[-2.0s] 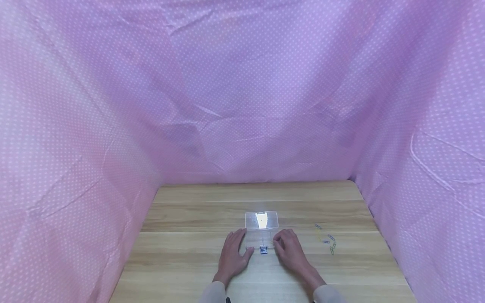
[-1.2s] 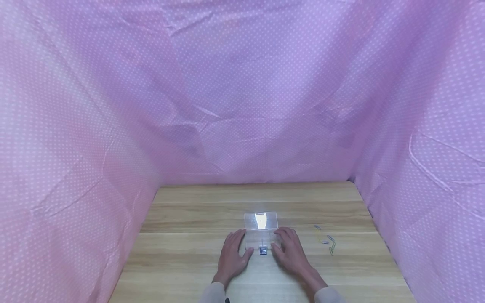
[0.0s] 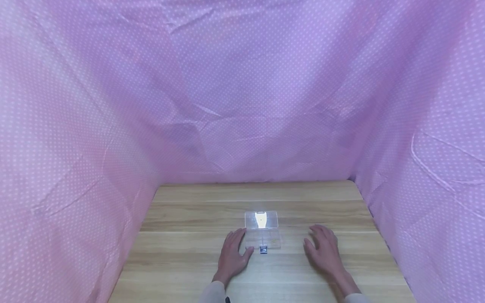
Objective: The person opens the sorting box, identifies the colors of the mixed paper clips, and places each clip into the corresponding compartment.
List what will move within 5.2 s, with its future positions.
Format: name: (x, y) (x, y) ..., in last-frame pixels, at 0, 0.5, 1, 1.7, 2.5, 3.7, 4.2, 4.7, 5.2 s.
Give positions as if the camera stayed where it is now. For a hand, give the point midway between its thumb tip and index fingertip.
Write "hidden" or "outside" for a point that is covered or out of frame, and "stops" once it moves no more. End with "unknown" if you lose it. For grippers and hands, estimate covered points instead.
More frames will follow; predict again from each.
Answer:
yellow paper clip: hidden hidden hidden hidden hidden (314, 232) (300, 235) (284, 238) (274, 239)
right hand: (307, 236) (318, 237) (319, 241) (320, 242) (319, 243) (314, 236) (301, 239) (284, 242) (274, 243)

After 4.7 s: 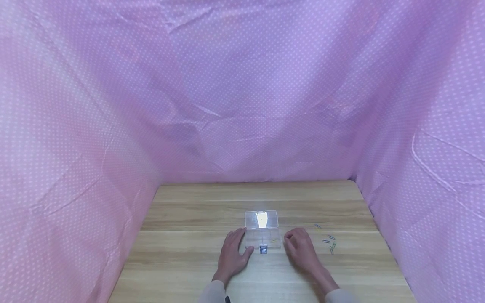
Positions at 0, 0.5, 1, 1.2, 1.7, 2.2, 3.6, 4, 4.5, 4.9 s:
yellow paper clip: (284, 238) (275, 239) (271, 240) (271, 240) (270, 241) hidden (272, 243) stops
right hand: (285, 242) (274, 243) (270, 244) (269, 244) (269, 244) (268, 243) (291, 236) (305, 234) (316, 233) (320, 233)

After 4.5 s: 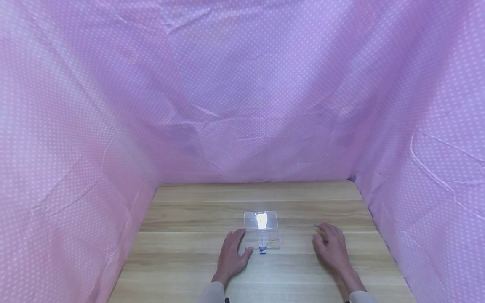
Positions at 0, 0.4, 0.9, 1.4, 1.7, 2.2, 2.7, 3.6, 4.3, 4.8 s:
yellow paper clip: hidden hidden hidden hidden hidden hidden (322, 231) (311, 230) (290, 237) (280, 239)
right hand: (316, 233) (319, 233) (319, 235) (319, 233) (320, 234) (320, 235) (321, 234) (311, 233) (290, 241) (279, 243)

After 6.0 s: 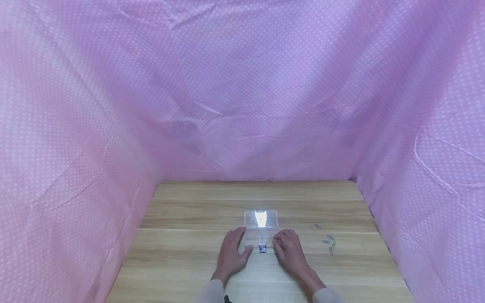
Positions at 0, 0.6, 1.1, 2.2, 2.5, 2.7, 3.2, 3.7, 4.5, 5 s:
right hand: (272, 244) (271, 243) (272, 241) (301, 233) (308, 232) (311, 232) (314, 232) stops

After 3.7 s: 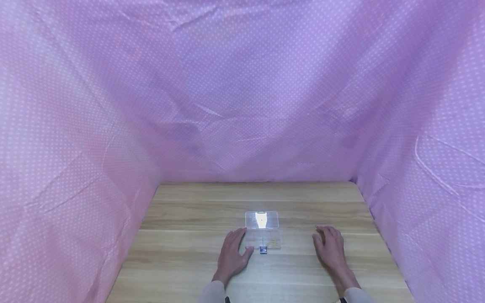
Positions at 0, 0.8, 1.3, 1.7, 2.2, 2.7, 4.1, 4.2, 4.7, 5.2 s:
yellow paper clip: hidden hidden hidden (319, 232) (318, 231) (313, 229) (289, 231) (287, 232) (278, 238) (275, 240)
right hand: (315, 234) (316, 233) (316, 234) (317, 234) (317, 235) (312, 233) (289, 235) (287, 236) (277, 242) (274, 244)

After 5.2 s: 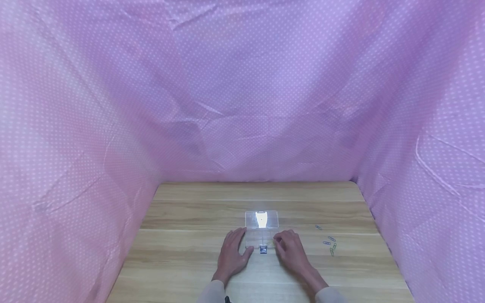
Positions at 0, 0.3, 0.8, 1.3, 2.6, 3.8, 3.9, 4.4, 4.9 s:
right hand: (273, 244) (273, 244) (273, 244) (273, 243) (303, 233) (318, 228) stops

